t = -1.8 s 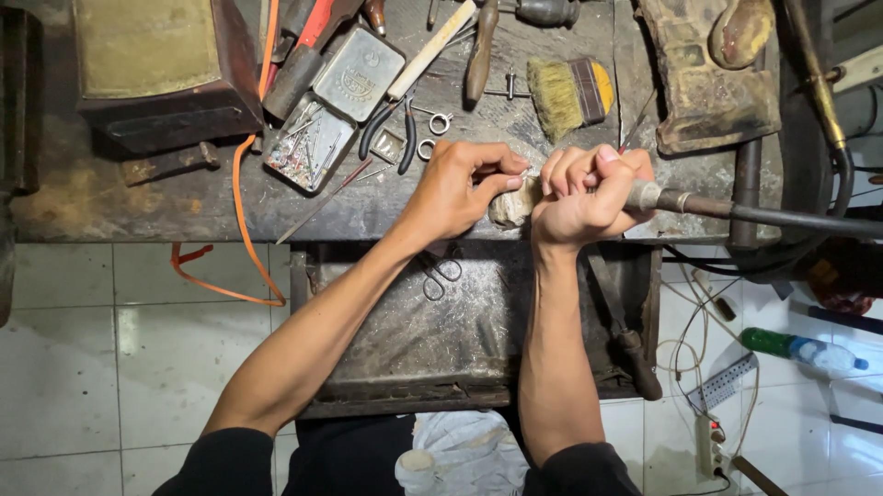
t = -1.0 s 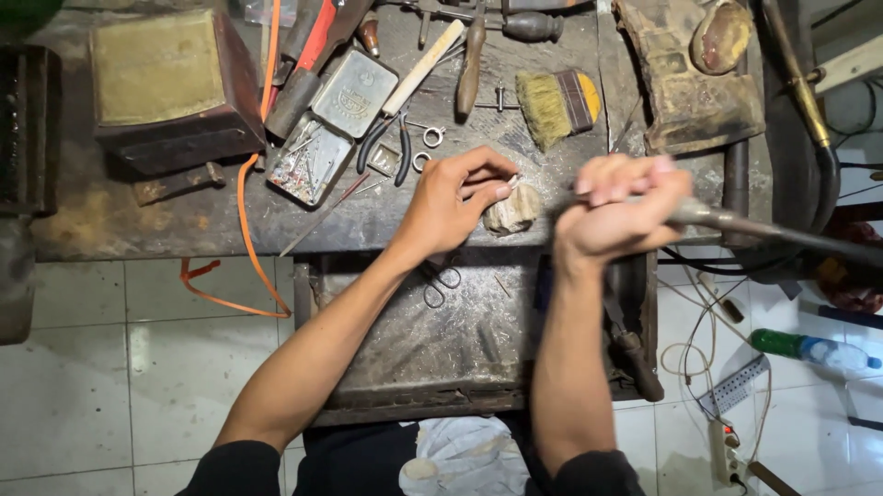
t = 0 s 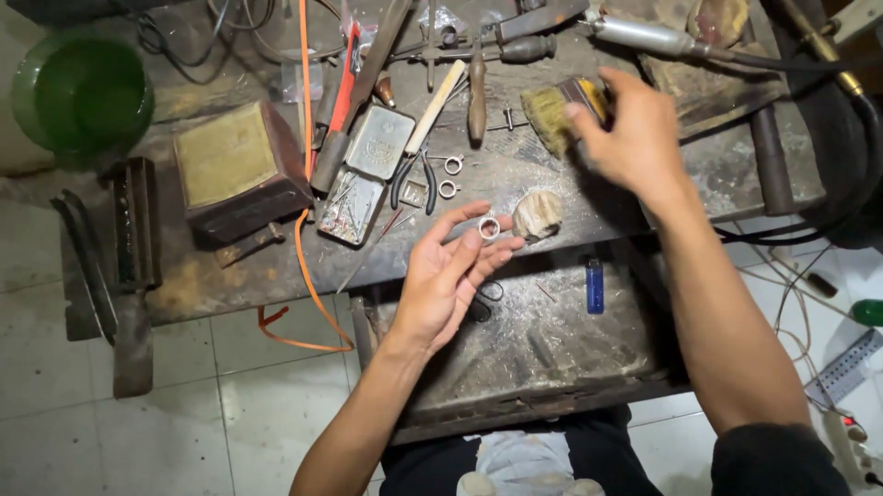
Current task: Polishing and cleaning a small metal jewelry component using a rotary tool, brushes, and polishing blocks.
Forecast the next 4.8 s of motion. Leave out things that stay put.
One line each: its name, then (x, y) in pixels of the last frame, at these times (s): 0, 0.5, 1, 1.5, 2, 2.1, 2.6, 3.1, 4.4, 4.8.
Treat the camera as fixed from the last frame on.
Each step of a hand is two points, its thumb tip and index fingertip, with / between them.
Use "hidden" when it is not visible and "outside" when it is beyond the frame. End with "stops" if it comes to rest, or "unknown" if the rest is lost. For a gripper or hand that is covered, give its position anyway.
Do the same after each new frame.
small silver ring: (488, 227) (470, 274) (470, 293) (470, 307) (478, 312) (486, 323) (488, 330) (493, 332) (500, 343) (503, 346)
wide brush with yellow base: (566, 112) (578, 119) (538, 303) (539, 326) (535, 316) (580, 282) (600, 50) (577, 142) (605, 233) (594, 254)
left hand: (479, 236)/(488, 208) (478, 288)/(457, 247) (493, 304)/(504, 274) (477, 309)/(470, 312) (470, 329)/(478, 314) (489, 332)/(498, 325) (496, 337)/(486, 342) (501, 342)/(495, 337) (508, 352)/(502, 343) (513, 356)/(505, 347)
right hand: (570, 107)/(602, 68) (557, 124)/(605, 78) (534, 311)/(557, 280) (534, 338)/(556, 305) (542, 333)/(553, 302) (575, 304)/(594, 282) (636, 73)/(602, 62) (601, 139)/(568, 126) (641, 235)/(589, 236) (637, 283)/(585, 251)

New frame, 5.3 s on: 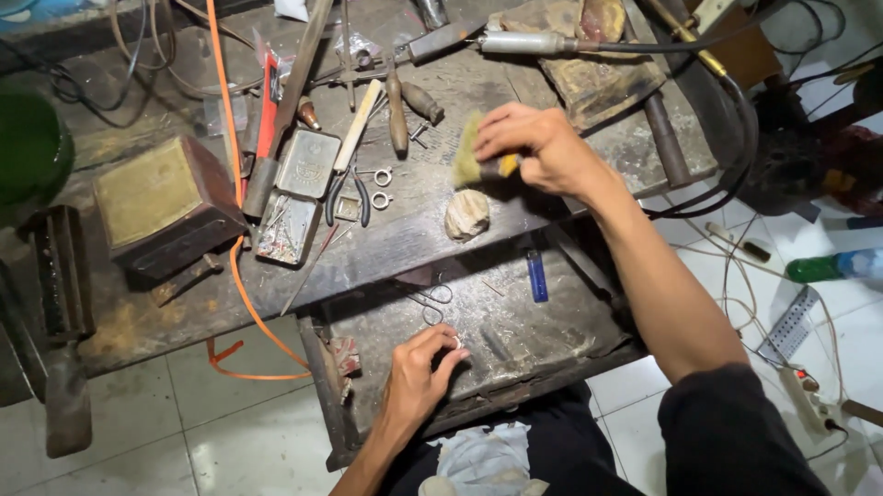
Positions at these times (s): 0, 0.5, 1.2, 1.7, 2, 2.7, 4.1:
small silver ring: (457, 342) (460, 344) (455, 345) (452, 334) (444, 330) (437, 321) (427, 315)
wide brush with yellow base: (484, 156) (521, 212) (517, 170) (511, 232) (510, 269) (508, 268) (536, 222)
left hand: (467, 351)/(458, 345) (471, 352)/(464, 347) (465, 352)/(459, 354) (462, 343)/(447, 328) (451, 339)/(445, 323) (445, 328)/(441, 320) (434, 323)/(432, 312)
right hand: (491, 165)/(478, 157) (527, 212)/(513, 219) (554, 177)/(516, 170) (519, 241)/(508, 235) (545, 282)/(511, 264) (546, 283)/(504, 265) (571, 240)/(531, 218)

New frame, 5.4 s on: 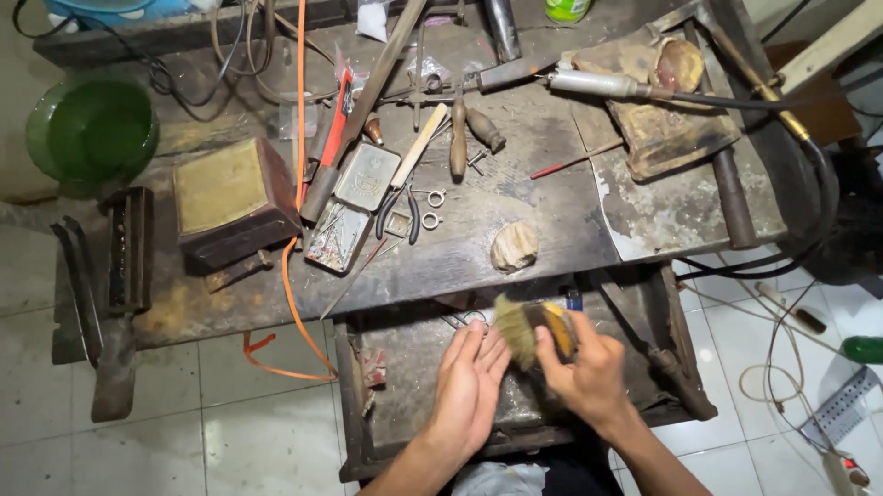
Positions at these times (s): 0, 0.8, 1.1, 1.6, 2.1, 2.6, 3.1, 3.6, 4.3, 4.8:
small silver ring: hidden (446, 350) (451, 356) (452, 357) (444, 351) (445, 350) (445, 346) (449, 339) (455, 328) (479, 326)
wide brush with yellow base: (533, 329) (517, 170) (485, 223) (478, 197) (463, 233) (448, 272) (448, 263) (419, 295) (487, 374) (554, 302)
left hand: (479, 325)/(487, 316) (454, 361)/(460, 356) (461, 366)/(455, 366) (463, 368)/(455, 368) (453, 361)/(447, 359) (454, 361)/(436, 353) (455, 356)/(439, 331) (461, 362)/(438, 331) (453, 323)/(476, 327) (490, 336)/(494, 328)
right hand: (540, 333)/(551, 311) (541, 197)/(509, 157) (505, 239)/(484, 220) (478, 216)/(465, 209) (494, 252)/(465, 242) (492, 286)/(470, 281) (493, 264)/(450, 255) (427, 294)/(417, 302) (494, 383)/(491, 358) (558, 309)/(588, 333)

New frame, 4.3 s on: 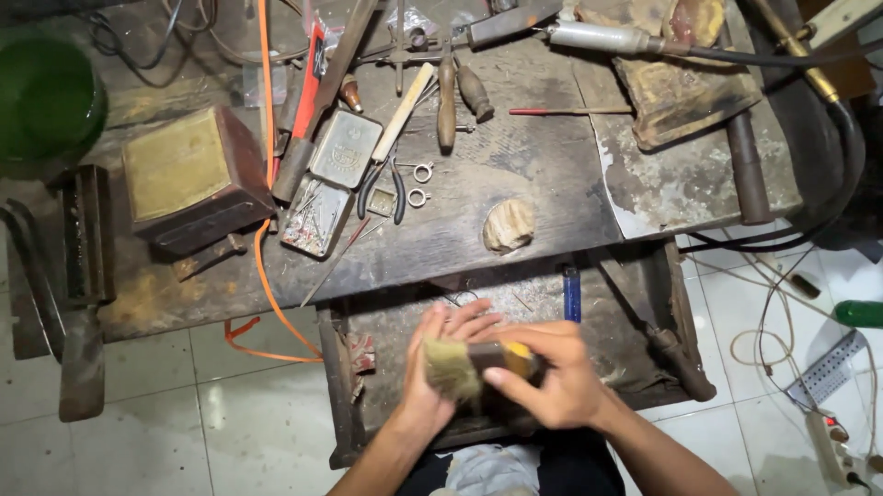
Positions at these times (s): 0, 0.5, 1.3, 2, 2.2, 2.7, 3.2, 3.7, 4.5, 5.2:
small silver ring: (444, 311) (470, 310) (472, 321) (467, 313) (467, 313) (465, 311) (461, 311) (460, 311) hidden hidden
wide brush with yellow base: (477, 365) (550, 285) (500, 180) (567, 229) (564, 253) (543, 269) hidden hidden (449, 255) (490, 326)
left hand: (443, 306)/(467, 310) (481, 321)/(486, 311) (478, 331)/(459, 326) (475, 328)/(468, 302) (475, 325)/(468, 304) (472, 324)/(465, 303) (471, 323)/(464, 302) (468, 321)/(461, 304) (472, 326)/(466, 313) (456, 309)/(472, 293)
right hand: (486, 375)/(482, 348) (554, 293)/(586, 318) (513, 218)/(494, 167) (609, 256)/(572, 219) (600, 285)/(568, 247) (560, 312)/(525, 269) (553, 173)/(550, 80) (502, 241)/(433, 164) (464, 288)/(452, 275) (488, 340)/(502, 329)

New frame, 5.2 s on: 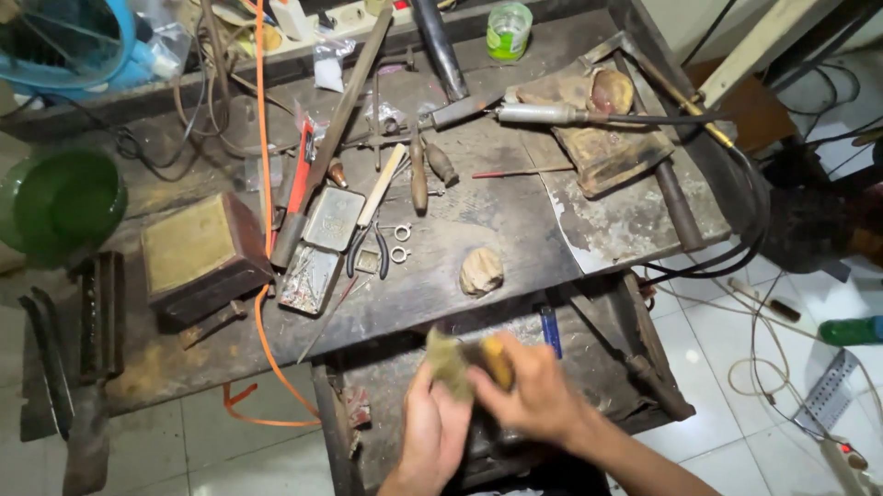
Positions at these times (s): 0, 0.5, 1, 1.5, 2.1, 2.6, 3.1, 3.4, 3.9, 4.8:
small silver ring: hidden (467, 333) (461, 318) (456, 323) (458, 314) (460, 269) (472, 249) (475, 248) (483, 253) (487, 255)
wide brush with yellow base: (469, 362) (561, 242) (533, 227) stops
needle file with red handle: (523, 172) (523, 172) (523, 172) (523, 172) (523, 172) (539, 182) (556, 193) (567, 200) (514, 298) (515, 289)
left hand: (440, 354)/(453, 337) (474, 339)/(483, 336) (459, 321)/(463, 327) (458, 333)/(458, 329) (462, 328)/(463, 315) (464, 286)/(462, 272) (476, 260)/(461, 242) (469, 255)/(475, 238) (485, 256)/(488, 239) (483, 259)/(472, 227)
right hand: (469, 376)/(481, 365) (554, 261)/(582, 215) (497, 172)/(487, 156) (457, 147)/(475, 156) (490, 226)/(502, 229) (491, 168)/(480, 161) (495, 140)/(497, 153) (595, 188)/(596, 191) (530, 337)/(520, 294) (546, 324)/(535, 310)

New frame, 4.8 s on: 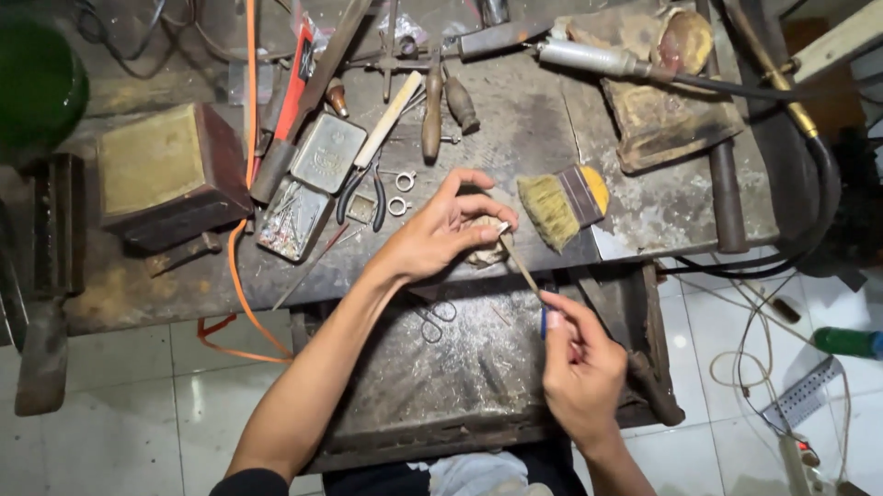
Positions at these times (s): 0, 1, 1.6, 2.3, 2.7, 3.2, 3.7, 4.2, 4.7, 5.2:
needle file with red handle: (526, 271) (510, 249) (507, 237) (517, 247) (504, 221) (513, 248) (535, 277) (539, 271) (540, 275) (532, 272)
left hand: (496, 233)/(490, 193) (497, 229)/(472, 190) (497, 232)/(474, 200) (495, 231)/(470, 205) (497, 233)/(469, 204) (496, 227)/(462, 209) (506, 238)/(509, 223) (494, 228)/(499, 216) (503, 234)/(516, 222) (513, 242)/(507, 195)
right hand: (554, 318)/(544, 299) (527, 270)/(519, 252) (527, 258)/(518, 248) (538, 257)/(526, 247) (522, 250)/(514, 238) (530, 269)/(529, 249) (561, 325)/(556, 301) (566, 322)/(561, 300) (562, 320)/(557, 300) (550, 316)/(544, 298)

